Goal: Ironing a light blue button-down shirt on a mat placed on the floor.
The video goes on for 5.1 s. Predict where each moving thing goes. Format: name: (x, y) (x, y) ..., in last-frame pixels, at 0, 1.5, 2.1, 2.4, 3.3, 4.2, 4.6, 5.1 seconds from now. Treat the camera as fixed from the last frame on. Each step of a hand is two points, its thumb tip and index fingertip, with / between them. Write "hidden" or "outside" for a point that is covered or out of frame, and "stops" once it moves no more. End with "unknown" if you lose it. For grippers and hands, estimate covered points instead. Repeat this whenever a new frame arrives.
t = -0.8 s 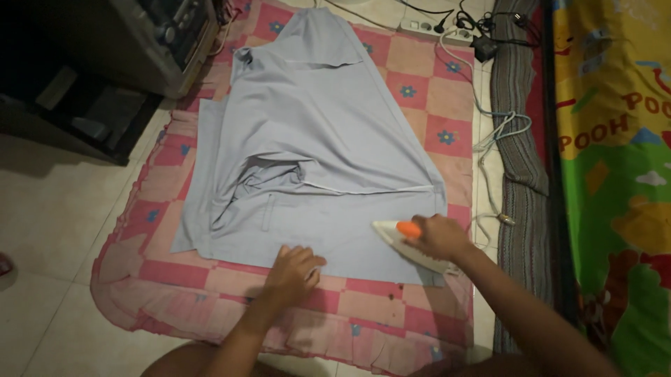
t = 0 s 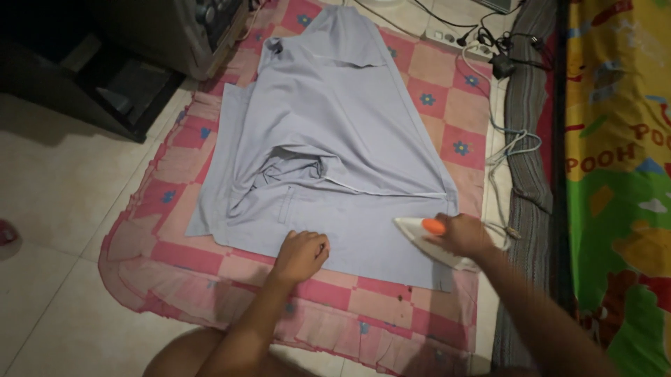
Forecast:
white iron with orange knob: (438, 240) (436, 226) (424, 246) (423, 217) (413, 231) (415, 263) (408, 214) (400, 257)
left hand: (327, 249)/(323, 252) (313, 235)/(307, 207) (311, 237)/(305, 207) (311, 238)/(305, 208) (303, 237)/(304, 209) stops
right hand: (425, 241)/(437, 224) (423, 224)/(437, 209) (414, 252)/(425, 233) (411, 217)/(424, 203) (401, 234)/(412, 216) (404, 271)/(411, 249) (394, 214)/(410, 204) (391, 269)/(397, 247)

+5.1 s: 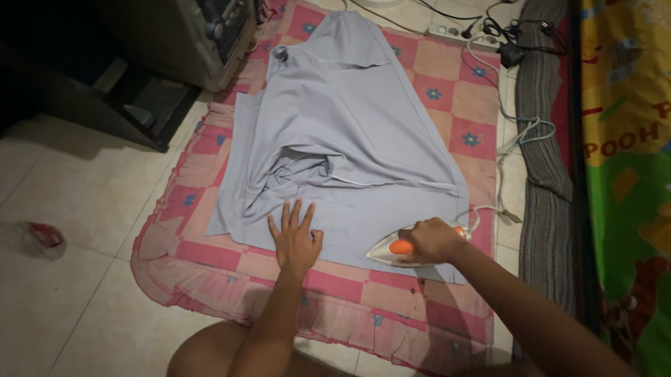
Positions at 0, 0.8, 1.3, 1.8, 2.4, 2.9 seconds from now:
white iron with orange knob: (409, 249) (398, 236) (398, 219) (386, 220) (372, 216) (368, 211)
left hand: (313, 230)/(311, 204) (314, 231)/(309, 204) (318, 240)/(303, 205) (317, 246)/(291, 204) (317, 249)/(292, 197) (314, 253)/(292, 198)
right hand: (400, 261)/(406, 240) (386, 242)/(397, 224) (382, 222)/(399, 209) (370, 224)/(388, 211) (360, 221)/(372, 203) (353, 218)/(369, 202)

